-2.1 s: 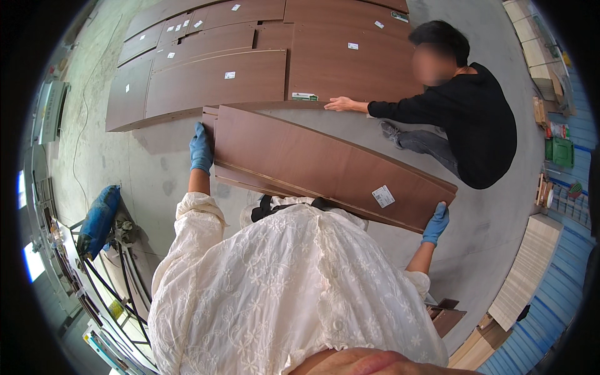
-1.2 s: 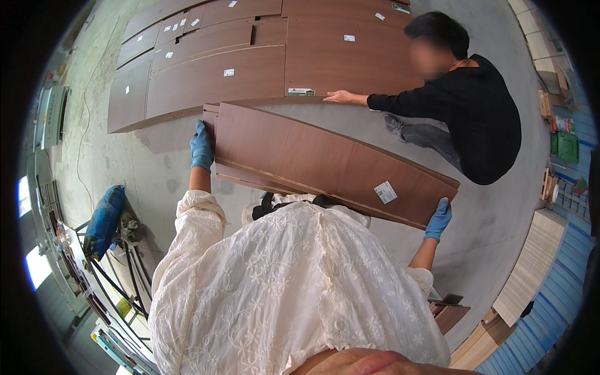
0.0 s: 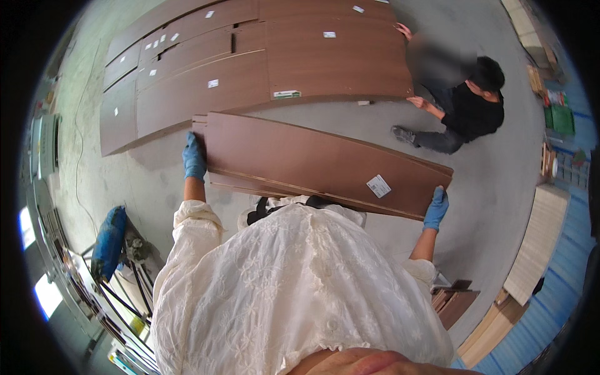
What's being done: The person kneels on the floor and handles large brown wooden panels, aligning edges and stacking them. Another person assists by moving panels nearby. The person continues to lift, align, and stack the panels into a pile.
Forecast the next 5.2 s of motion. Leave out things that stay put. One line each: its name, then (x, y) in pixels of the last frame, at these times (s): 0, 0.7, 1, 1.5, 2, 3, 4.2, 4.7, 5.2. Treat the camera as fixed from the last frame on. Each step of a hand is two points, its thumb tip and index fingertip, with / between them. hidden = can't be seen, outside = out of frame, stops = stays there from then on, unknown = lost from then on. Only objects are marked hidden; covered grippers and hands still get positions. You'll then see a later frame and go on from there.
narrow brown wooden panel: (326, 161) (311, 158) (299, 144) (291, 141) (321, 143) (450, 169) (514, 181) (533, 161) (534, 117)
left hand: (189, 132)/(197, 142) (179, 147)/(189, 158) (168, 153)/(180, 160) (166, 149)/(178, 158) (184, 89)/(190, 102) (398, 55)/(377, 63) (514, 115)/(502, 117) (528, 108)/(518, 109) (509, 75)/(502, 82)
right hand: (439, 185)/(436, 185) (430, 158)/(427, 159) (419, 131)/(419, 135) (409, 121)/(412, 125) (428, 178)/(424, 180) (483, 233)/(475, 233) (516, 240)/(510, 241) (542, 210)/(537, 210) (560, 147)/(556, 148)

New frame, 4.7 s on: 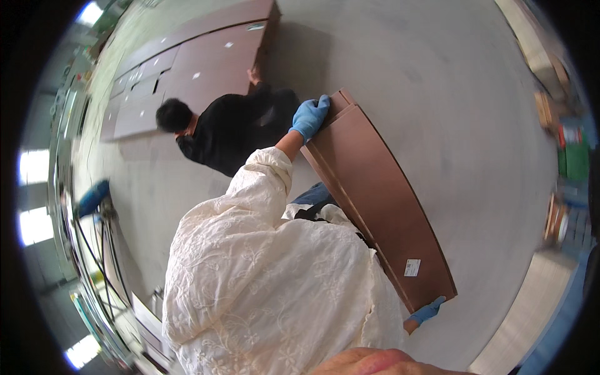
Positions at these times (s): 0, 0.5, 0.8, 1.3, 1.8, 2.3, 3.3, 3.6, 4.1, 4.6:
narrow brown wooden panel: (384, 197) (381, 110) (363, 67) (344, 25) (304, 9) (281, 9) (266, 11) (274, 25) (274, 18) (252, 11)
left hand: (326, 97)/(322, 110) (288, 67)/(292, 83) (266, 52)/(269, 66) (250, 39)/(256, 52) (240, 20)/(243, 32) (233, 13)/(232, 24) (224, 19)/(219, 23) (230, 12)/(225, 18) (265, 32)/(266, 36) (267, 51)/(267, 54)
right hand: (446, 296)/(443, 295) (495, 167)/(495, 175) (482, 100)/(480, 110) (438, 26)/(439, 37) outside/(396, 10) (350, 1)/(357, 11) (324, 4)/(332, 13) (320, 2)/(330, 11) (323, 1)/(332, 8) (264, 22)/(259, 17)

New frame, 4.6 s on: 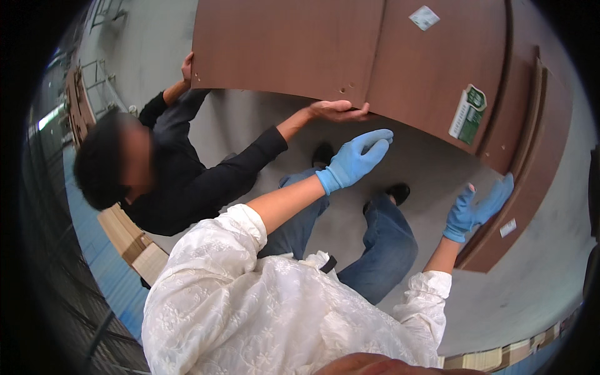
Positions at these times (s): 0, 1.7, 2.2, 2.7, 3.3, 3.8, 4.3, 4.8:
narrow brown wooden panel: (534, 173) (506, 178) stops
left hand: (383, 145)/(387, 133) (384, 141)/(389, 134) (297, 112)/(295, 113) (308, 89)/(299, 71) (305, 93)/(296, 72) (306, 94)/(296, 72) (266, 83)/(249, 73) (198, 71)/(203, 67)
right hand: (473, 182)/(505, 175) (418, 134)/(425, 122) (373, 102)/(380, 98) (364, 99)/(363, 87) stops

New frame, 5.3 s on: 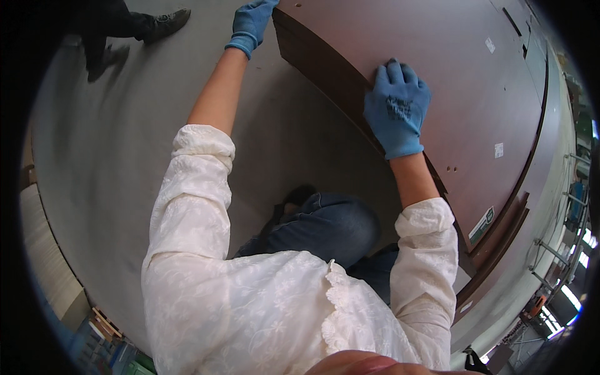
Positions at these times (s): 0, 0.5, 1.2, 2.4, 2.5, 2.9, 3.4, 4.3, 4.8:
left hand: outside/(275, 3) (276, 1)/(279, 3) outside/(280, 4) outside/(280, 2) outside/(281, 3) outside outside outside (472, 68)/(482, 50)
right hand: (374, 87)/(385, 72) (374, 85)/(384, 80) (372, 83)/(382, 85) (372, 87)/(381, 81) (373, 86)/(382, 82) (376, 86)/(383, 86) (373, 89)/(383, 77) (395, 107)/(395, 93) (475, 291)/(483, 292)

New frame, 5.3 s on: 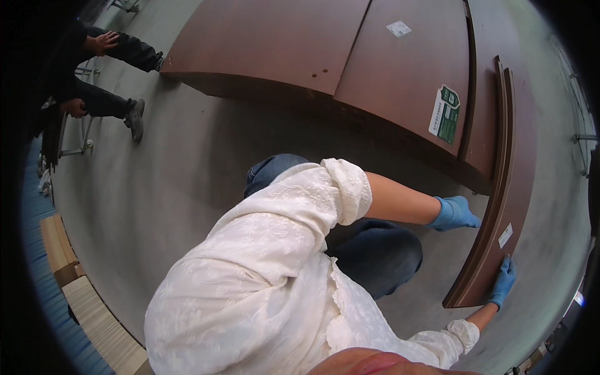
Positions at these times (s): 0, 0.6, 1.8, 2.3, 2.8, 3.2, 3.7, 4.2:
narrow brown wooden panel: (518, 187) (507, 189) (507, 141) (400, 47) (410, 50) (410, 58) (317, 50) (198, 42)
narrow brown wooden panel: hidden (486, 202) (414, 224) (285, 139) (205, 47) (205, 47) (282, 47) (348, 60)
left hand: (476, 225)/(460, 219) (486, 231)/(468, 234) (479, 177)/(450, 165) (318, 56)/(300, 64) (255, 140)/(267, 52) (294, 107)/(300, 74) (237, 31)/(257, 34) (156, 42)/(169, 40)
right hand: (507, 258)/(507, 256) (502, 247)/(497, 249) (514, 223)/(494, 230) (421, 109)/(426, 133) (429, 116)/(433, 141) (475, 131)/(459, 155) (350, 131)/(349, 145) (334, 139)/(397, 111)

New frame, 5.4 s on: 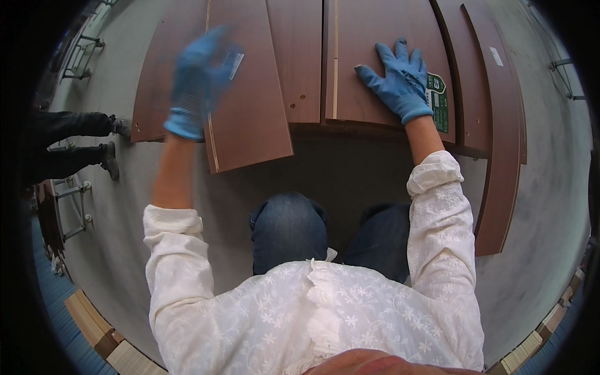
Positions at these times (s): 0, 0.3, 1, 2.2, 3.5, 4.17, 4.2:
narrow brown wooden panel: (373, 42) (382, 32) (382, 22) (408, 55) (153, 92) (172, 97) (173, 97)
left hand: (238, 49)/(230, 31) (336, 118)/(342, 80) (343, 120)/(340, 84) (346, 144)/(341, 131) (152, 165)/(160, 147) (163, 164)/(170, 153) (161, 163)/(165, 153)
right hand: (360, 69)/(383, 44) (358, 74)/(383, 48) (359, 75)/(382, 49) (436, 133)/(421, 133) (191, 163)/(198, 153) (243, 170)/(251, 160) (259, 154)/(269, 146)

